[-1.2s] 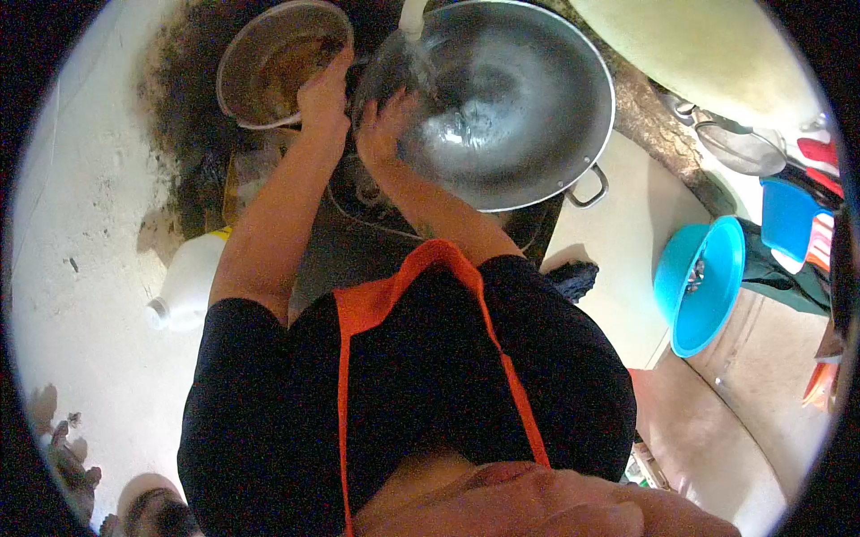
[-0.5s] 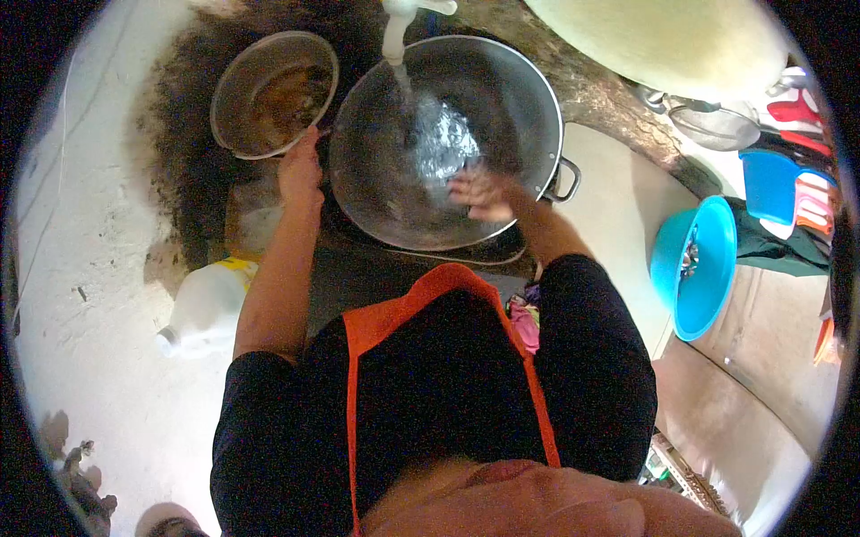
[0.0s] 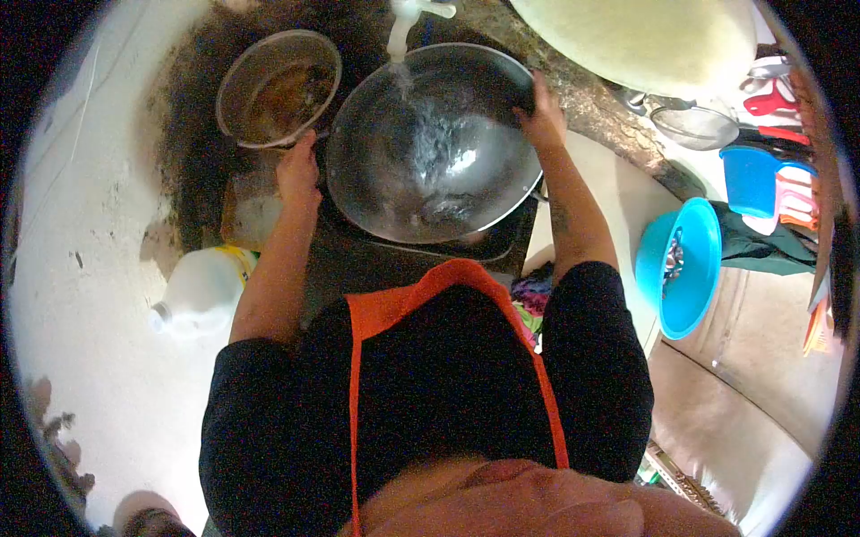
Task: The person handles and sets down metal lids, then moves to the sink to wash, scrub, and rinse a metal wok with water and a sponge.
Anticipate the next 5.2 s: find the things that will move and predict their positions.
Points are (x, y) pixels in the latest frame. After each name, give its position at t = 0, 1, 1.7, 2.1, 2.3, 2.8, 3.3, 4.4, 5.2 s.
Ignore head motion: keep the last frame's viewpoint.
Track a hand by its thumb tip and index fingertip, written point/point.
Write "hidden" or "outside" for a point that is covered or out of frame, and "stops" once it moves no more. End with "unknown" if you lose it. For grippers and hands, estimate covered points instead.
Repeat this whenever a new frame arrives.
large metal wok with two handles: (435, 144) (505, 147) (450, 133) (429, 146) (430, 144) (442, 152) (420, 166) (388, 163) (428, 157)
left hand: (308, 133)/(311, 148) (396, 68)/(384, 70) (409, 74)/(402, 66) (394, 83)/(394, 75) (396, 79)/(386, 77) (387, 101)/(385, 92) (383, 115)/(383, 105) (309, 229)/(304, 211) (320, 166)/(319, 152)
right hand: (519, 105)/(530, 79) (608, 199)/(614, 209) (489, 75)/(487, 64) (393, 69)/(401, 65) (399, 74)/(400, 59) (490, 87)/(523, 84) (388, 110)/(381, 100) (413, 86)/(401, 80) (491, 110)/(487, 104)

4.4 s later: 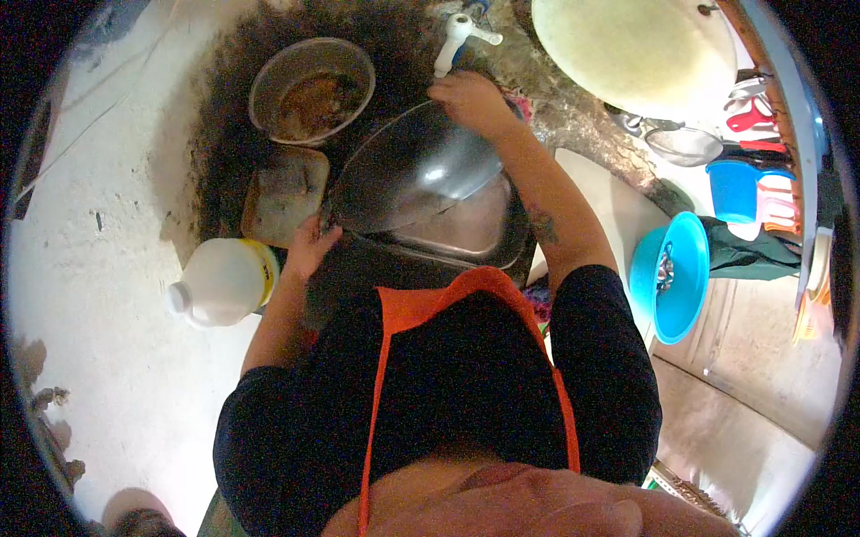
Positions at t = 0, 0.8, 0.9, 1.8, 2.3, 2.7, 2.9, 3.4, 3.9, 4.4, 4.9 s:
large metal wok with two handles: (419, 168) (456, 165) (460, 162) (544, 214) (586, 245) (583, 228) (568, 208) (548, 204) (551, 224) (543, 222) (555, 209)
left hand: (338, 225)/(331, 208) (351, 168)/(351, 154) (357, 153)/(357, 140) unknown
right hand: (446, 100)/(436, 94) (516, 126)/(512, 121) (525, 134)/(521, 128) unknown

